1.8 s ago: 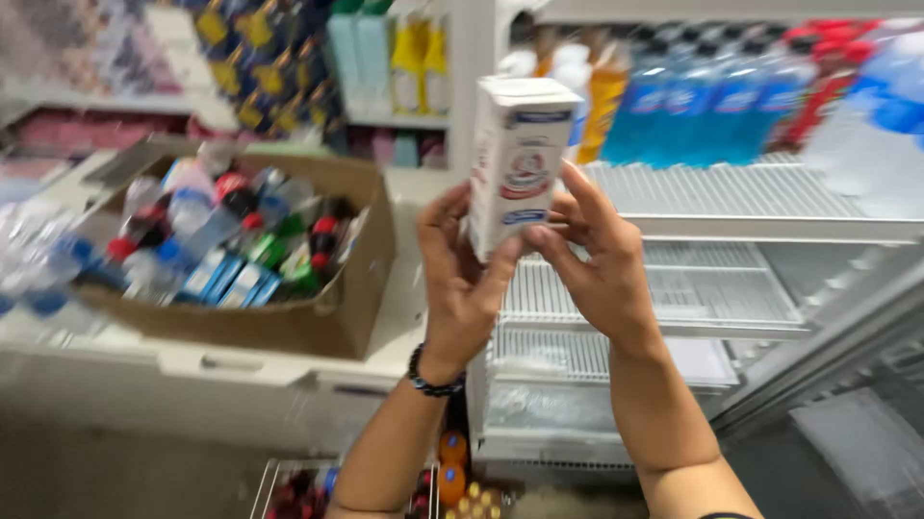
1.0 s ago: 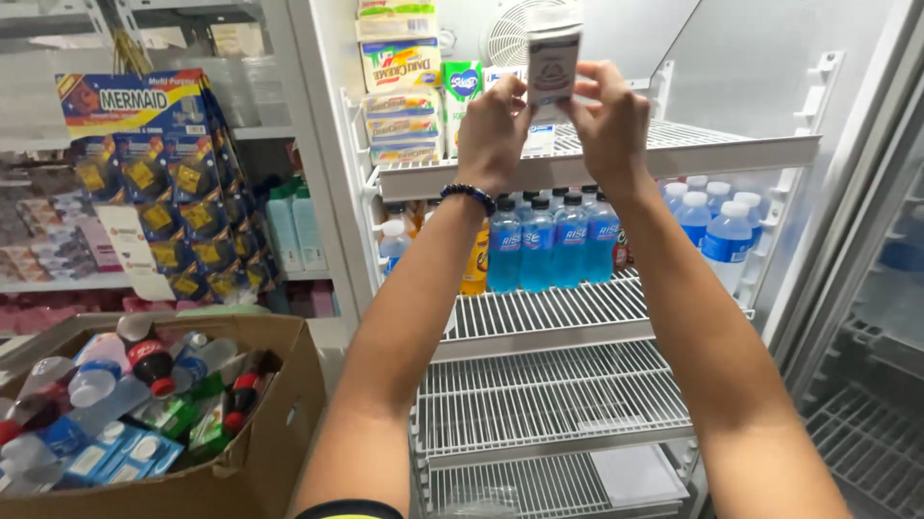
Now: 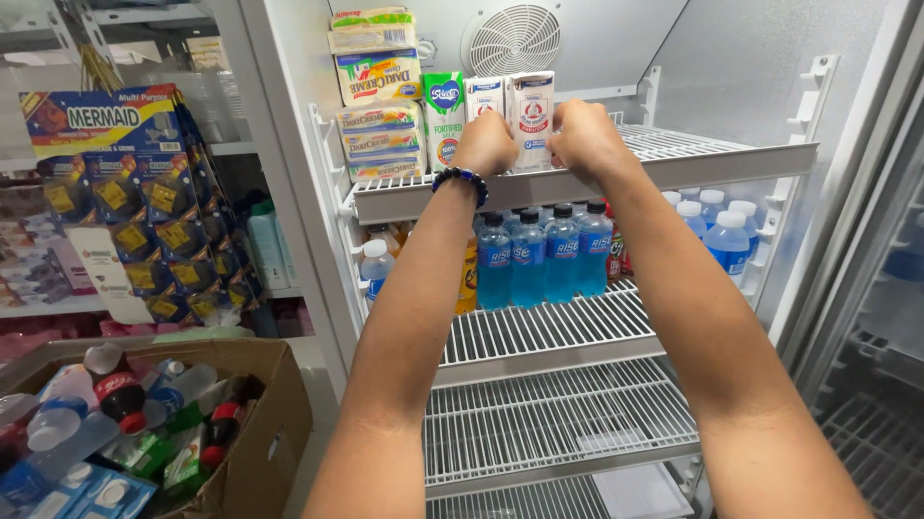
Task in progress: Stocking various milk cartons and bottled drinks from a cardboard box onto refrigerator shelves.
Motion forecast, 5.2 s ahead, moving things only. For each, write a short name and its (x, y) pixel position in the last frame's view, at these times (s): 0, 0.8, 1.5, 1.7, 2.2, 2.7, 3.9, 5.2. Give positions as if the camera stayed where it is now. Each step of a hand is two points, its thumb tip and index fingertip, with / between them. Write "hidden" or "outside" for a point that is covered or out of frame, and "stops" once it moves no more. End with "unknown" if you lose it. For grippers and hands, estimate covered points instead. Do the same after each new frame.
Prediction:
white Bear Brand milk carton: (531, 120) hidden hidden hidden hidden hidden (389, 94) (389, 94)
white Bear Brand milk carton: hidden hidden hidden hidden hidden (150, 440) (446, 51) (453, 111)
clear water bottle with blue label: hidden hidden (211, 453) (246, 432) stops
left hand: (507, 146)/(509, 139) (239, 315)/(247, 300) (200, 508)/(203, 501) outside/(224, 505) (222, 499)/(225, 493) (135, 479)/(128, 436) (425, 96)/(417, 64) (436, 145)/(438, 147)
right hand: (548, 144)/(552, 132) (425, 330)/(426, 328) (175, 482)/(168, 476) (213, 517)/(209, 500) (227, 516)/(225, 501) (134, 409)/(137, 367) (468, 87)/(470, 55) (478, 149)/(462, 142)

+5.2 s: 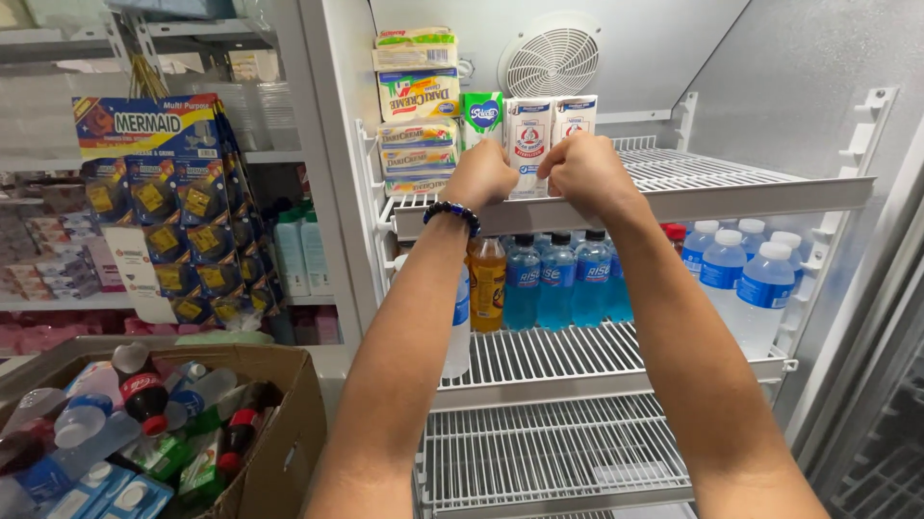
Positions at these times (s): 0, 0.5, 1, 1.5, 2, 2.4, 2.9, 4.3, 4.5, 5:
white Bear Brand milk carton: (530, 141) (532, 146) (506, 146) stops
clear water bottle with blue label: (287, 456) (287, 456) (287, 456) (287, 456) (287, 456) (246, 450) (259, 452) (218, 444) stops
left hand: (507, 174)/(507, 176) (507, 185)/(512, 185) (419, 245)/(418, 223) (146, 404)/(145, 404) (144, 510)/(147, 478) (104, 510)/(80, 471) (154, 501)/(139, 478) (203, 501)/(204, 497) (211, 494)/(209, 488) (139, 504)/(124, 474)
right hand: (559, 182)/(541, 174) (556, 192)/(538, 178) (575, 184)/(568, 160) (268, 448)/(262, 443) (202, 447)/(200, 441) (167, 466)/(160, 463) (204, 501)/(198, 499) (232, 512)/(231, 500) (238, 499)/(240, 484) (175, 479)/(191, 432)

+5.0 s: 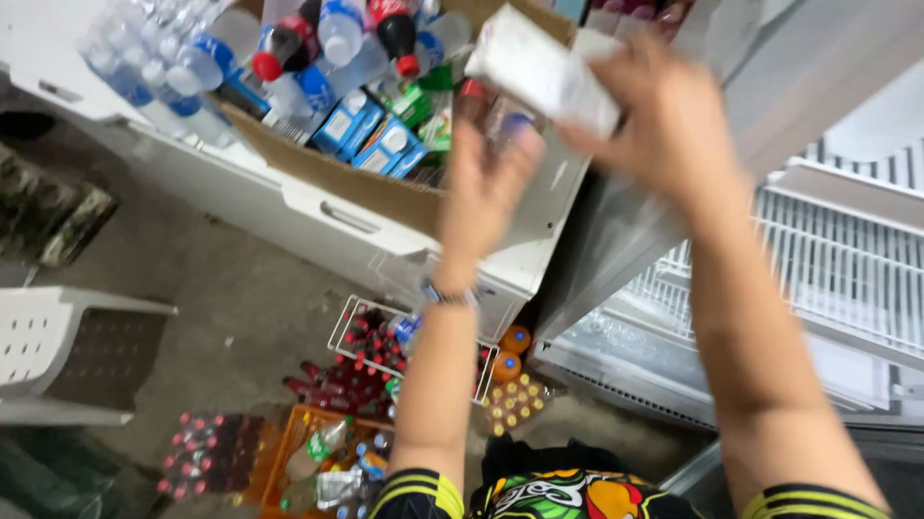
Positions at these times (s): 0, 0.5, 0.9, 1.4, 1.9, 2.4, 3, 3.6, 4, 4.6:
white Bear Brand milk carton: (546, 72) (812, 294) outside outside outside hidden hidden hidden hidden hidden
left hand: (529, 144)/(495, 100) (803, 345)/(788, 245) outside outside outside unknown
right hand: (569, 131)/(598, 77) (855, 358)/(921, 308) outside outside outside unknown

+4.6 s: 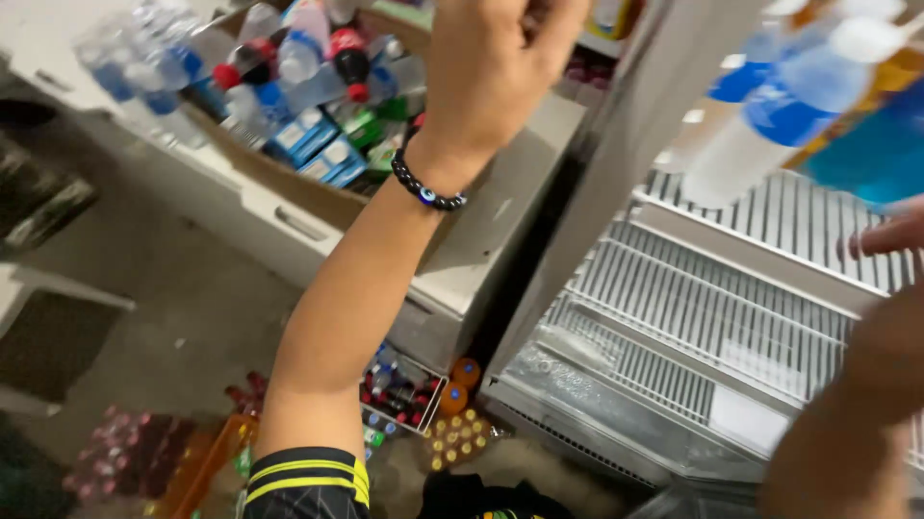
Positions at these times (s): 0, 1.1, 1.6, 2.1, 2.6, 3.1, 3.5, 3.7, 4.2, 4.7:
white Bear Brand milk carton: hidden hidden hidden (470, 154) (463, 152) (465, 128) (461, 33) outside outside hidden
clear water bottle with blue label: hidden (466, 169) (416, 124) (374, 175) (384, 162) stops
left hand: outside/(515, 4) (461, 167)/(458, 163) (420, 103)/(411, 104) (422, 146)/(422, 148) (485, 192)/(479, 186) (463, 140)/(446, 121) (441, 60)/(446, 28) (420, 23)/outside outside unknown
right hand: (727, 213)/(746, 196) (469, 128)/(469, 126) (456, 143)/(456, 141) (463, 145)/(479, 152) (481, 159)/(496, 159) (453, 108)/(463, 90) (476, 3)/outside (451, 54)/outside outside unknown

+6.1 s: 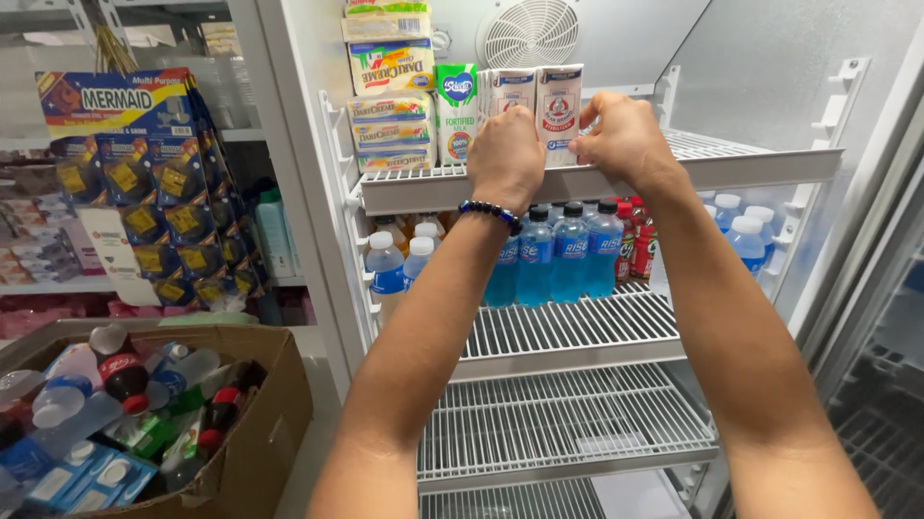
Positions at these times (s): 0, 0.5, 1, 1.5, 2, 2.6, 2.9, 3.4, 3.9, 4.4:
white Bear Brand milk carton: (559, 114) (521, 87) stops
left hand: (540, 142)/(530, 136) (433, 177)/(423, 173) outside outside outside outside outside (24, 431)/(14, 425) (61, 435)/(68, 426) (72, 433)/(79, 429)
right hand: (572, 145)/(584, 124) (542, 203)/(561, 174) (236, 497)/(226, 471) outside outside/(163, 487) (182, 511)/(178, 487) (184, 509)/(182, 488) (171, 506)/(169, 480) (155, 501)/(152, 473) (154, 498)/(149, 468)

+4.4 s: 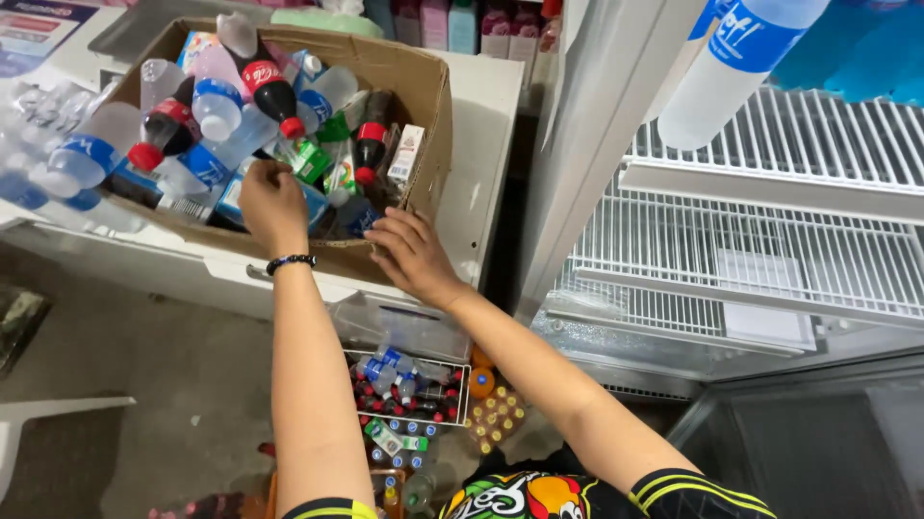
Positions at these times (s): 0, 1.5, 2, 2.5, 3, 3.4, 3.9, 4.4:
green and white milk carton: (305, 157) (321, 123) (371, 173) (436, 213) hidden hidden hidden outside
left hand: (278, 173)/(282, 170) (278, 145)/(266, 128) (295, 194)/(319, 173) (447, 301)/(389, 222) unknown
right hand: (373, 256)/(368, 233) (324, 128)/(339, 110) (358, 108)/(351, 94) (489, 263)/(482, 157) outside unknown

